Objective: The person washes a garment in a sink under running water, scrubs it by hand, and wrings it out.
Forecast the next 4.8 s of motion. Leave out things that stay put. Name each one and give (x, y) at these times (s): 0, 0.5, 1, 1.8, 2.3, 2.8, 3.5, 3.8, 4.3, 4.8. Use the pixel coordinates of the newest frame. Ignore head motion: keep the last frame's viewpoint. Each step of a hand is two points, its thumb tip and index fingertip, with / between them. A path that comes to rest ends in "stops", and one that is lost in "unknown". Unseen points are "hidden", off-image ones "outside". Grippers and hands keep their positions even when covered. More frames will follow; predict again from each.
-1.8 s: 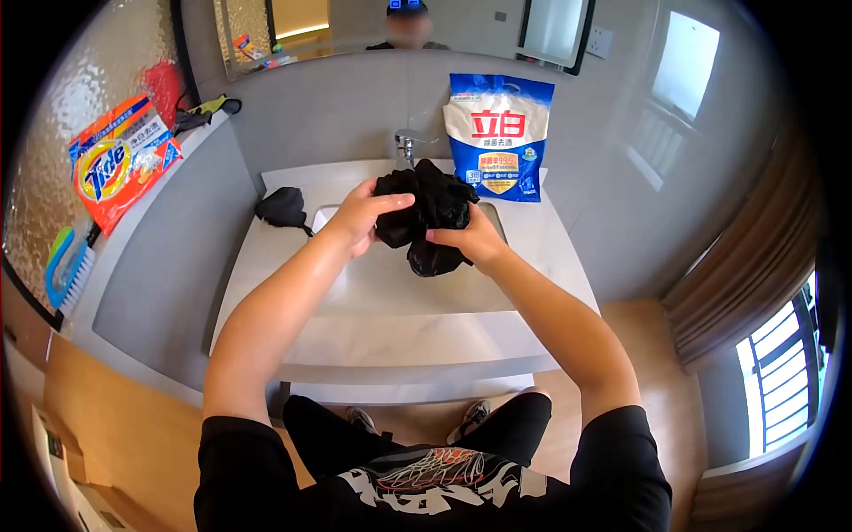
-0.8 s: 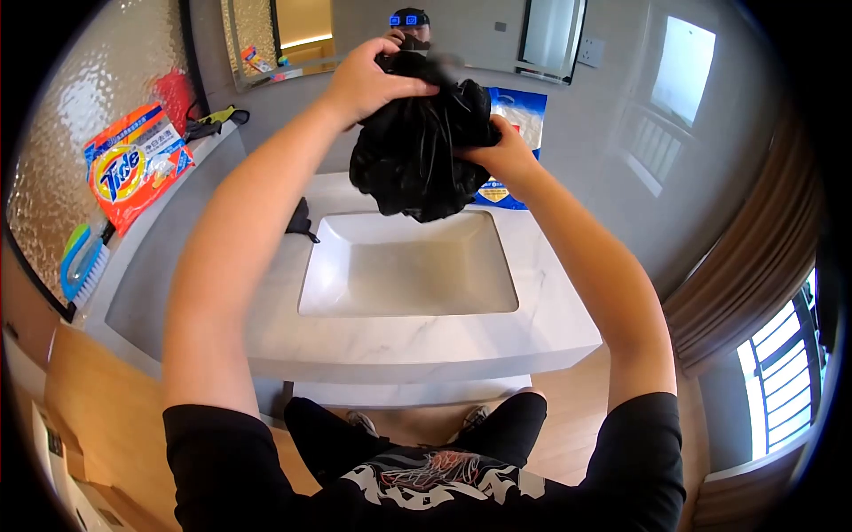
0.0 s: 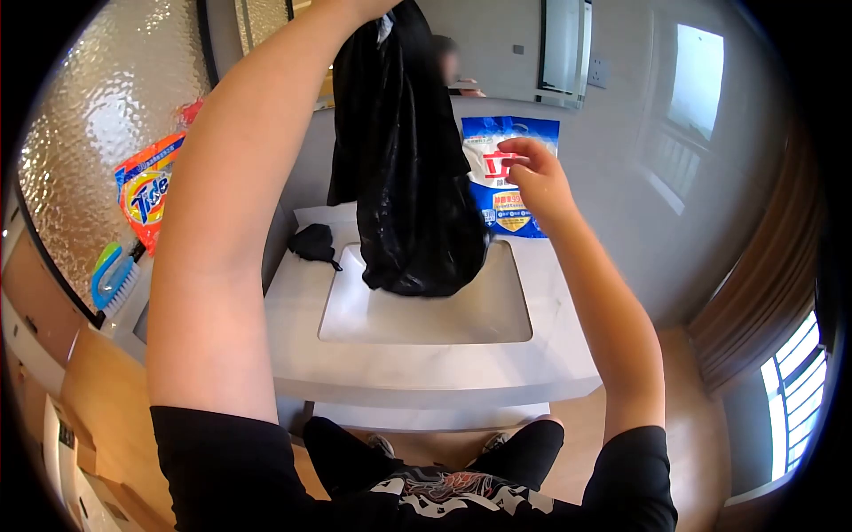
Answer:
black wet garment: (406, 166) (414, 166) (422, 165) (465, 112) (525, 18) (442, 24) (517, 121) (485, 104) (476, 180) (486, 174)

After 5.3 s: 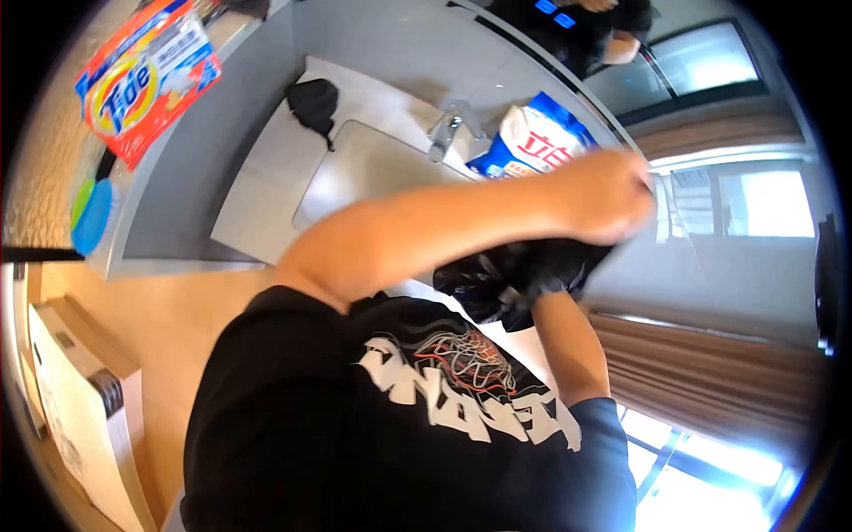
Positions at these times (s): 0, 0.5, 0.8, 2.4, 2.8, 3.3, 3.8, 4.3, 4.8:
black wet garment: (519, 273) (588, 213) (626, 198) hidden (520, 153) (581, 185) (594, 100) (571, 70) (598, 143)
left hand: (639, 208)/(632, 202) (494, 36)/(518, 16) (530, 113)/(556, 54) unknown
right hand: (548, 224)/(545, 201) (667, 319)/(660, 275) (753, 230)/(739, 213) unknown

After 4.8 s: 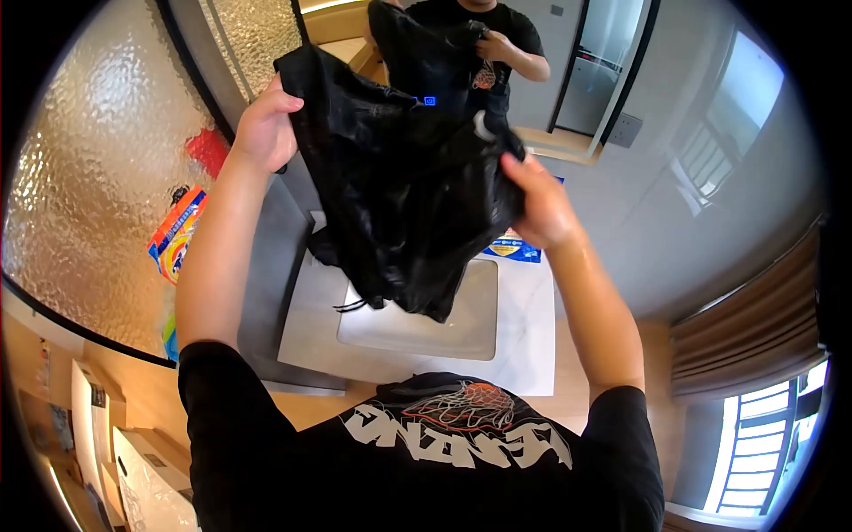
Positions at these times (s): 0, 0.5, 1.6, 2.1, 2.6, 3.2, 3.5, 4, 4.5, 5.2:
black wet garment: (406, 186) (475, 192) (383, 193) (371, 162) (346, 172) (395, 149) (407, 172) (409, 187) (409, 159) (457, 216)
left hand: (293, 99)/(319, 62) (407, 214)/(443, 217) outside (302, 5)/outside (283, 35)/outside (224, 92)/(239, 58) (255, 88)/(273, 58) (288, 93)/(297, 63) (231, 81)/(247, 55) (405, 206)/(418, 141)
right hand: (502, 155)/(479, 142) (487, 50)/(468, 38) (431, 168)/(444, 133) (415, 161)/(400, 187) (408, 237)/(407, 229) (582, 159)/(573, 159) (608, 124)/(583, 134) (556, 113)/(543, 86) (608, 140)/(592, 139) (500, 109)/(489, 93)

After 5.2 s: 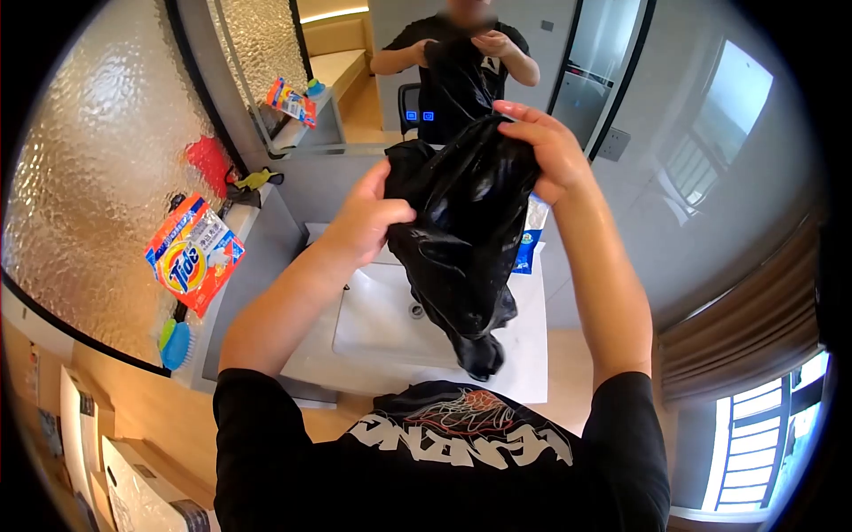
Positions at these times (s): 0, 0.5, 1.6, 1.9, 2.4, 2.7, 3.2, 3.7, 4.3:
black wet garment: (459, 226) (425, 238) (430, 217) (417, 177) (398, 209) (384, 223) (353, 222) (339, 229) (302, 280)
left hand: (411, 216)/(423, 155) (400, 203)/(424, 149) (326, 144)/(348, 104) (272, 94)/(301, 43) (321, 14)/(323, 13) outside outside (182, 85)/(192, 58) (217, 223)/(225, 169)
right hand: (501, 126)/(490, 111) (455, 228)/(454, 216) (604, 83)/(600, 94) (660, 166)/(663, 165) (550, 241)/(571, 271) (420, 295)/(415, 275) (393, 304)/(383, 299) (489, 286)/(484, 271) (451, 301)/(452, 295)

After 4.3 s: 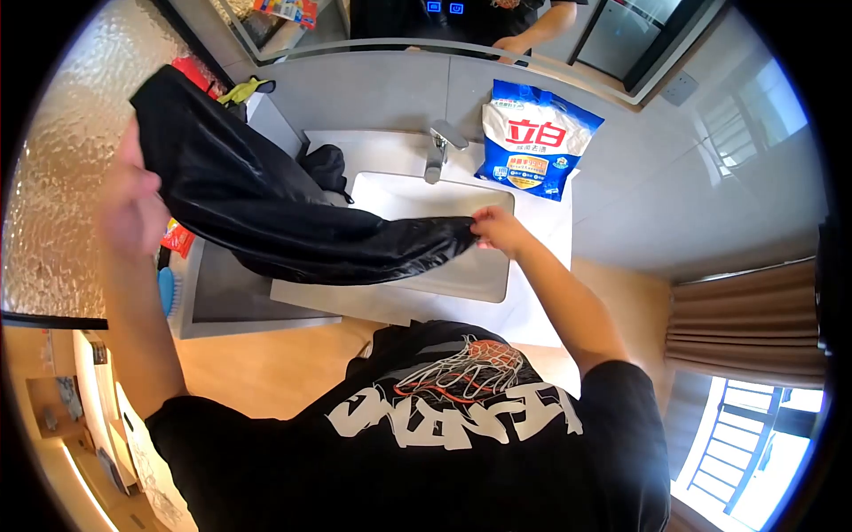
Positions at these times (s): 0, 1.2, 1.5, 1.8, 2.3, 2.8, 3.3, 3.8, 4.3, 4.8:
black wet garment: (286, 213) (378, 213) (416, 225) (423, 223) (430, 226) (419, 225) (429, 226) (423, 228) (425, 220) (419, 228)
left hand: (151, 176)/(167, 96) (343, 215)/(341, 196) (387, 258)/(381, 232) (425, 231)/(399, 207) (430, 215)/(421, 218) (406, 260)/(414, 230) (426, 240)/(427, 221) (419, 257)/(417, 227) (430, 248)/(428, 219) (415, 259)/(417, 232)
right hand: (471, 227)/(472, 219) (423, 228)/(430, 218) (445, 243)/(457, 223) (430, 226)/(461, 218) (425, 229)/(430, 216) (431, 260)/(436, 217) (436, 234)/(434, 217) (432, 257)/(440, 221) (425, 236)/(434, 215) (429, 254)/(429, 223)

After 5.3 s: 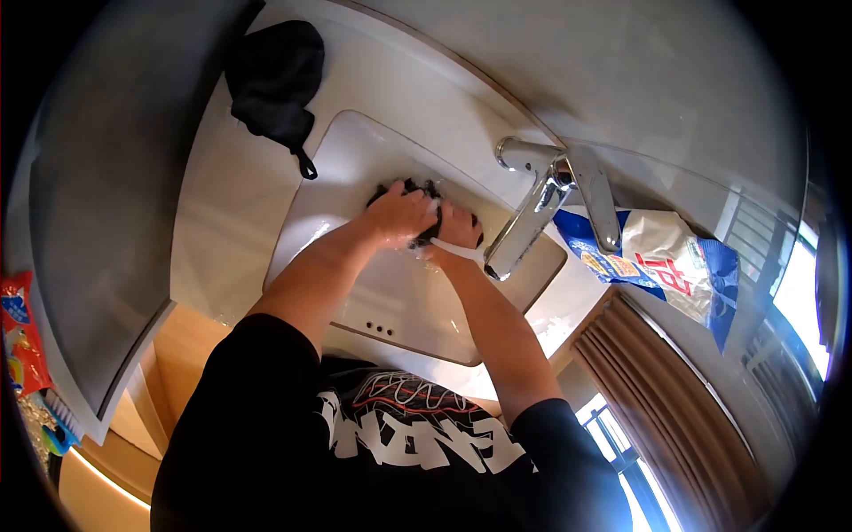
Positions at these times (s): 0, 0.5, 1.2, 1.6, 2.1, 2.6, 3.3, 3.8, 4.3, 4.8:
black wet garment: (423, 213) (412, 233) (422, 219) (424, 218) (433, 212) (437, 208) (436, 227) (396, 278) (419, 276) (495, 271)
left hand: (410, 231)/(420, 219) (389, 282)/(417, 244) (410, 232)/(424, 218) (402, 273)/(432, 223) (411, 233)/(428, 210) (405, 258)/(435, 207) (423, 246)/(434, 209) (363, 284)/(382, 261) (403, 285)/(419, 250) (471, 247)/(461, 241)
right hand: (413, 243)/(439, 203) (420, 284)/(431, 246) (422, 240)/(439, 209) (408, 264)/(445, 215) (429, 229)/(452, 202) (414, 253)/(443, 203) (429, 246)/(453, 217) (428, 241)/(429, 216) (426, 243)/(423, 229) (518, 265)/(524, 252)

